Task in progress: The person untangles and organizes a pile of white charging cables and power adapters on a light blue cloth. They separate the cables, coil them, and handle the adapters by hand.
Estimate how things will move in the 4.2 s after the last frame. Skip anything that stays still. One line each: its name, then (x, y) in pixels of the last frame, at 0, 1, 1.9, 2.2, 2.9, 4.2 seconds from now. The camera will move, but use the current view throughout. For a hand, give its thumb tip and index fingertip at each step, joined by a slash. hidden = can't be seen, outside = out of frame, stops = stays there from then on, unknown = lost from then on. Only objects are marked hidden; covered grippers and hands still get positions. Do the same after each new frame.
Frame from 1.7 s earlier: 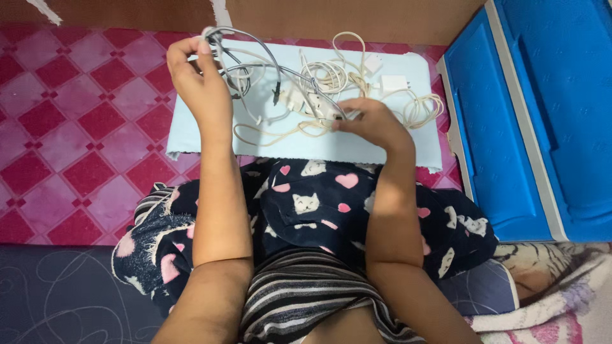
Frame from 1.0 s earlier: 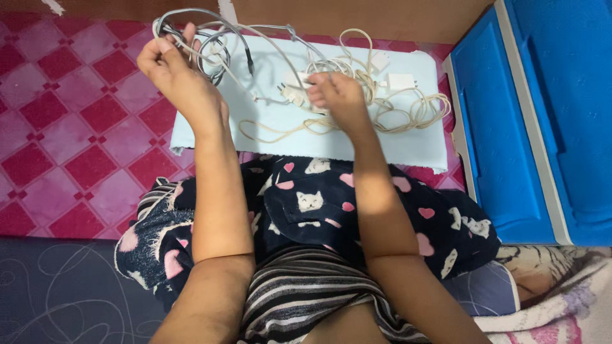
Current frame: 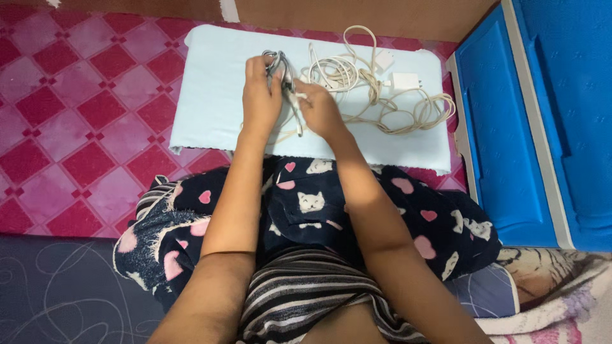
gray charging cable bundle: (278, 73) (233, 94) stops
coiled white charging cable: (334, 75) (344, 65) (396, 34) (385, 35) (383, 38) (333, 38)
large white power adapter: (405, 81) (405, 81) (341, 89) (336, 102) (334, 110) (350, 114)
left hand: (276, 73)/(271, 62) (275, 67)/(268, 49) (320, 71)/(319, 53) (324, 71)/(323, 51) (326, 57)/(333, 37) (309, 64)/(317, 60)
right hand: (302, 99)/(297, 80) (357, 76)/(357, 73) (413, 20)/(400, 16) (402, 18)/(388, 15) (400, 25)/(384, 22) (366, 64)/(368, 40)

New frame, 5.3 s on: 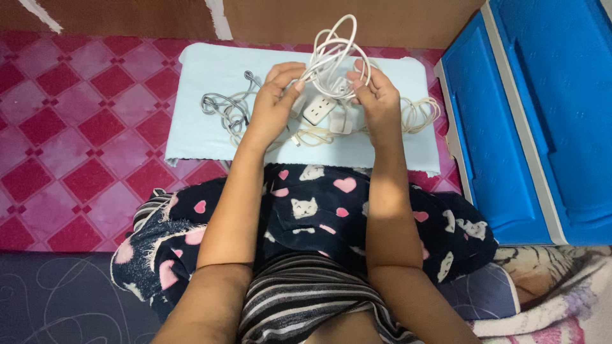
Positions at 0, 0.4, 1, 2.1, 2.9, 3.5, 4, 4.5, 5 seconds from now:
coiled white charging cable: (338, 62) (324, 61) (326, 61) (313, 64) (298, 64) (258, 85) (258, 89) (265, 87) (297, 93)
large white power adapter: (341, 121) (341, 121) (341, 121) (341, 121) (341, 121) (341, 121) (328, 120) (325, 121) (356, 76)
left hand: (302, 84)/(309, 74) (288, 78)/(292, 67) (292, 81)/(296, 69) (308, 86)/(308, 65) (272, 74)/(273, 58) (250, 86)/(234, 73) (241, 93)/(241, 66) (260, 105)/(263, 95) (293, 82)/(293, 81)
right hand: (356, 83)/(357, 64) (356, 83)/(361, 61) (350, 82)/(355, 61) (333, 88)/(335, 76) (369, 84)/(372, 70) (339, 107)/(341, 97) (326, 130)/(327, 110) (326, 138)/(322, 112) (353, 88)/(369, 69)

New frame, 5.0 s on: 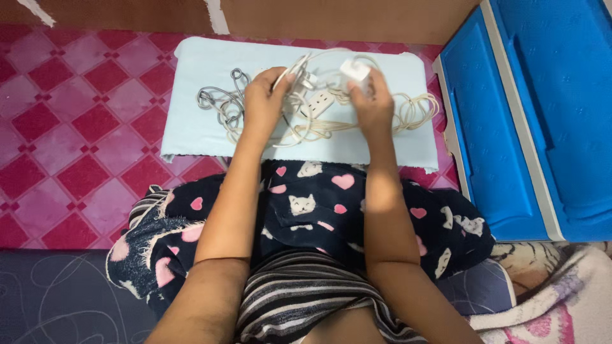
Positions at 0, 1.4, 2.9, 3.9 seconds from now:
coiled white charging cable: (295, 88) (293, 109) (288, 114) (285, 119)
large white power adapter: (355, 70) (353, 87) (325, 106) (312, 105)
left hand: (291, 76)/(290, 75) (266, 78)/(272, 76) (262, 82)/(269, 73) (269, 89)/(280, 86)
right hand: (351, 83)/(367, 64) (360, 81)/(360, 76) (326, 110)/(332, 92) (315, 111)/(318, 95)

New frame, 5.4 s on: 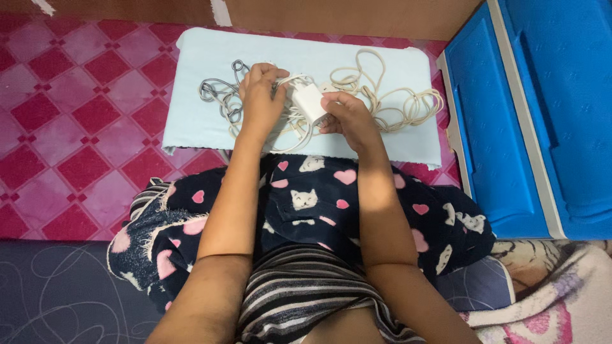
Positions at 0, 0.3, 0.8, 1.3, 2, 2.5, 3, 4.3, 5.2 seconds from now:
coiled white charging cable: (292, 119) (293, 120) (292, 121) (294, 125) (294, 127) (293, 127) (294, 125) (296, 103) (298, 114)
large white power adapter: (310, 102) (310, 100) (309, 99) (304, 98) (306, 96) (305, 89) (301, 89) (295, 68) (306, 87)
left hand: (286, 88)/(286, 76) (290, 88)/(290, 80) (285, 84)/(286, 76) (291, 82)/(291, 74) (295, 85)/(292, 78) (287, 78)/(286, 77) (295, 85)/(284, 76) (279, 70)/(266, 59) (289, 92)/(294, 87)
right hand: (326, 102)/(320, 102) (327, 97)/(319, 99) (325, 99)/(321, 96) (313, 105)/(312, 96) (318, 98)/(316, 92) (318, 95)/(318, 89) (315, 96)/(315, 89) (324, 90)/(325, 81) (332, 73)/(333, 73)

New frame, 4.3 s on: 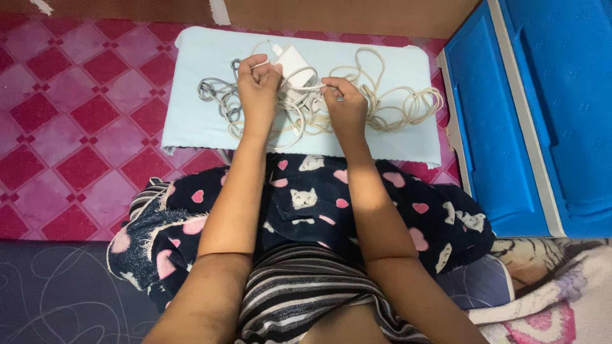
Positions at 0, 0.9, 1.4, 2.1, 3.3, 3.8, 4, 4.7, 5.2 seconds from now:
coiled white charging cable: (295, 102) (298, 113) (299, 111) (308, 98) (311, 74) (333, 73) (328, 73) (318, 39) (335, 87)
large white power adapter: (294, 67) (305, 86) (302, 85) (333, 54) (416, 45) (430, 47) (420, 48) (352, 67) (320, 49)
left hand: (278, 69)/(265, 58) (288, 91)/(293, 86) (279, 86)/(283, 76) (287, 90)/(288, 61) (301, 93)/(290, 66) (317, 82)/(302, 56) (317, 77)/(301, 42) (341, 93)/(342, 39) (332, 87)/(305, 28)
right hand: (323, 89)/(324, 79) (331, 72)/(332, 71) (296, 86)/(321, 93) (333, 49)/(336, 52) (425, 41)/(427, 26) (446, 47)/(444, 28) (430, 52)/(433, 29) (344, 79)/(358, 50) (346, 45)/(342, 60)

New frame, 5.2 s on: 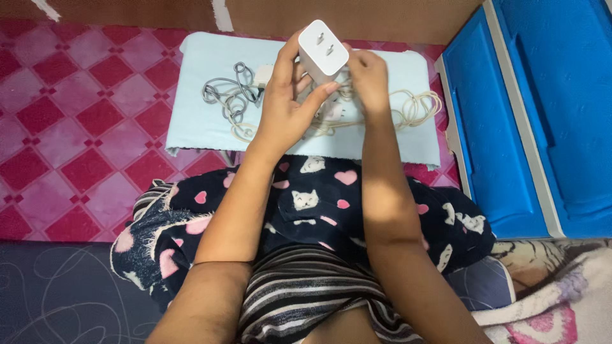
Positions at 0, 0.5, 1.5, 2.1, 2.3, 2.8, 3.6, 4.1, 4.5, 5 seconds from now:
coiled white charging cable: (337, 90) (328, 71) (348, 67) (349, 67) (346, 69) (341, 71) (338, 68) (331, 68) (330, 72) (325, 73)
large white power adapter: (322, 52) (283, 34) (253, 37) (279, 68) (289, 80) (286, 81) (293, 72) (307, 66) (313, 66) (315, 61)
left hand: (334, 90)/(307, 32) (307, 73)/(271, 23) (273, 63)/(242, 30) (289, 80)/(269, 49) (293, 87)/(285, 59) (294, 93)/(280, 61) (297, 90)/(281, 58) (310, 84)/(307, 61) (313, 80)/(314, 65) (312, 69)/(315, 66)
right hand: (347, 48)/(343, 63) (334, 62)/(334, 69) (360, 73)/(361, 64) (355, 76)/(356, 69) (352, 76)/(355, 70) (346, 81)/(350, 74) (344, 79)/(346, 73) (331, 84)/(334, 76) (325, 86)/(329, 78) (318, 90)/(324, 80)

